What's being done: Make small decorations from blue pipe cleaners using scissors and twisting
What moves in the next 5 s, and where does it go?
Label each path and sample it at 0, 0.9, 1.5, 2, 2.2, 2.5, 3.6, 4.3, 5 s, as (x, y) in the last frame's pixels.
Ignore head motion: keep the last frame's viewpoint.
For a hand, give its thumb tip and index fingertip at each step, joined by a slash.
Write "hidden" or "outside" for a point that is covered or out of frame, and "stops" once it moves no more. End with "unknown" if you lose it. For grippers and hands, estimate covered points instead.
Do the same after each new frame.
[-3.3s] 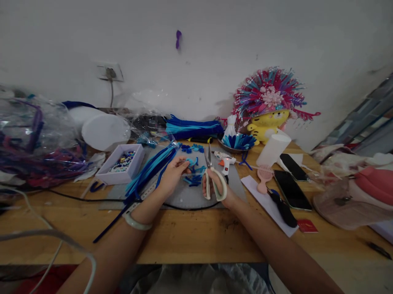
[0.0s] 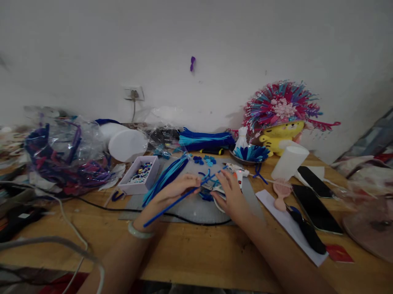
white-handled scissors: (216, 196) (222, 211) stops
dark blue pipe cleaner: hidden (236, 203) (232, 198) (227, 199) (222, 189) (231, 188) (238, 194) (240, 196) (225, 196)
translucent glue stick: hidden (196, 188) (186, 179) (200, 158) (208, 158) (219, 164) (225, 174) stops
right hand: (213, 192)/(212, 176) (223, 187)/(219, 186) (215, 195)/(219, 190) (216, 200)/(217, 195) (219, 191)/(215, 193) (221, 186)/(219, 195) (216, 194)/(211, 198) (216, 198)/(212, 205) (216, 195)/(213, 199)

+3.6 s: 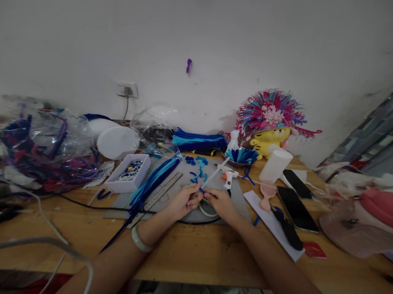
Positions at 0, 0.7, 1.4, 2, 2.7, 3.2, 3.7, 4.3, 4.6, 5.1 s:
dark blue pipe cleaner: (226, 194) (228, 195) (213, 195) (229, 196) (203, 155) (234, 189) (227, 233) (204, 196) (227, 192) (219, 165)
translucent glue stick: (214, 174) (214, 172) (215, 173) (222, 179) (218, 175) (207, 193) (215, 185) (225, 187) (226, 188) (217, 183)
left hand: (202, 184)/(199, 194) (204, 184)/(200, 190) (202, 185)/(199, 192) (206, 192)/(206, 200) (200, 186)/(194, 194) (202, 198)/(201, 201) (204, 189)/(198, 194) (206, 191)/(198, 196) (207, 194)/(204, 202) (203, 188)/(194, 195)
right hand: (205, 194)/(200, 197) (204, 197)/(200, 204) (205, 194)/(202, 198) (213, 188)/(206, 188) (209, 187)/(207, 198) (207, 191)/(205, 199) (206, 192)/(205, 196) (203, 199)/(203, 203) (213, 191)/(205, 192) (215, 181)/(212, 190)

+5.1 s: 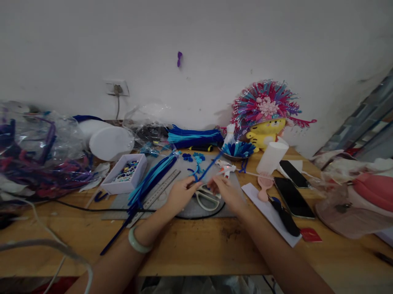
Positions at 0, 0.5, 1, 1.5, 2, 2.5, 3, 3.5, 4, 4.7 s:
dark blue pipe cleaner: (216, 159) (233, 173) (226, 218) (203, 187) (208, 190) (221, 182) (236, 184) (224, 208) (201, 184) (211, 178)
translucent glue stick: (215, 178) (211, 188) (216, 178) (217, 177) (219, 172) (222, 177) (215, 182) (211, 186) (216, 176) (215, 172)
left hand: (201, 183)/(192, 191) (200, 193)/(196, 195) (200, 183)/(195, 189) (204, 182)/(198, 191) (201, 182)/(196, 194) (205, 185)/(204, 191) (200, 189)/(202, 190) (201, 188)/(196, 195) (202, 184)/(201, 184) (201, 184)/(198, 192)
right hand: (213, 176)/(209, 185) (208, 181)/(206, 192) (203, 187)/(201, 191) (203, 191)/(200, 198) (204, 190)/(203, 198) (212, 181)/(209, 180) (208, 180)/(206, 191) (204, 185)/(206, 193) (205, 187)/(204, 195) (209, 183)/(204, 184)

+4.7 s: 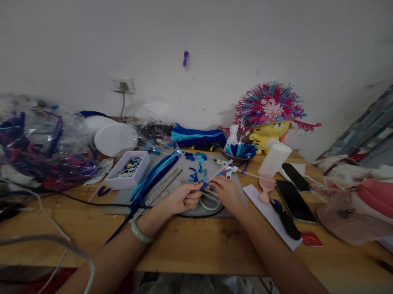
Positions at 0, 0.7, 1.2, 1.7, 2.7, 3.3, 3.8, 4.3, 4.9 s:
dark blue pipe cleaner: (214, 178) (216, 173) (221, 205) (215, 198) (212, 188) (218, 199) (206, 185) (211, 178) (205, 182)
translucent glue stick: (217, 172) (215, 181) (216, 181) (218, 175) (230, 191) (216, 182) (222, 177) (223, 180) (218, 175)
left hand: (203, 184)/(200, 191) (202, 186)/(205, 181) (204, 189)/(206, 184) (203, 182)/(202, 186) (208, 199)/(214, 196) (199, 191)/(206, 181) (203, 185)/(203, 186) (206, 190)/(210, 186) (203, 184)/(202, 186)
right hand: (211, 183)/(206, 184) (215, 174)/(208, 188) (208, 184)/(207, 191) (207, 187)/(206, 193) (213, 183)/(206, 177) (209, 182)/(205, 190) (210, 185)/(205, 185) (215, 180)/(209, 175) (207, 186)/(206, 189)

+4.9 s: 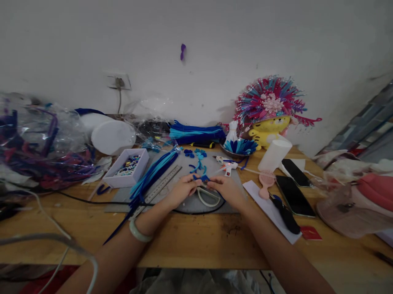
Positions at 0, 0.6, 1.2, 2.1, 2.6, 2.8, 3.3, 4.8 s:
translucent glue stick: (218, 171) (220, 173) (216, 169) (217, 169) (220, 175) (224, 178) (226, 177) hidden
left hand: (203, 181)/(202, 183) (204, 184)/(203, 190) (201, 183)/(202, 187) (204, 183)/(201, 188) (206, 186)/(203, 190) (204, 189)/(205, 194) (203, 177)/(205, 185) (206, 183)/(207, 178)
right hand: (207, 183)/(205, 185) (211, 181)/(205, 172) (209, 178)/(206, 176) (209, 180)/(209, 182) (206, 181)/(205, 184) (204, 184)/(203, 187) (204, 185)/(203, 182) (209, 176)/(207, 179)

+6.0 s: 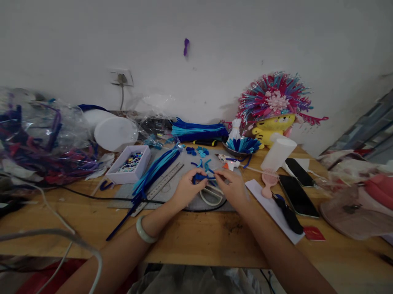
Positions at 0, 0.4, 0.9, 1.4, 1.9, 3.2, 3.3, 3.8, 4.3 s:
dark blue pipe cleaner: (201, 177) (200, 175) (200, 176) (202, 175) (206, 175) (206, 188) (206, 187) (204, 188) (202, 189)
left hand: (206, 180)/(205, 176) (205, 176)/(202, 173) (208, 179)/(205, 175) (206, 176)/(206, 173) (205, 174)/(202, 173) (209, 186)/(206, 188) (209, 185)/(207, 185) (206, 185)/(204, 186) (200, 188)/(204, 190)
right hand: (215, 176)/(211, 173) (213, 179)/(206, 179) (212, 179)/(207, 179) (211, 178)/(210, 177) (212, 178)/(213, 179) (209, 191)/(205, 188) (209, 191)/(206, 190) (207, 191)/(204, 191) (206, 193)/(205, 193)

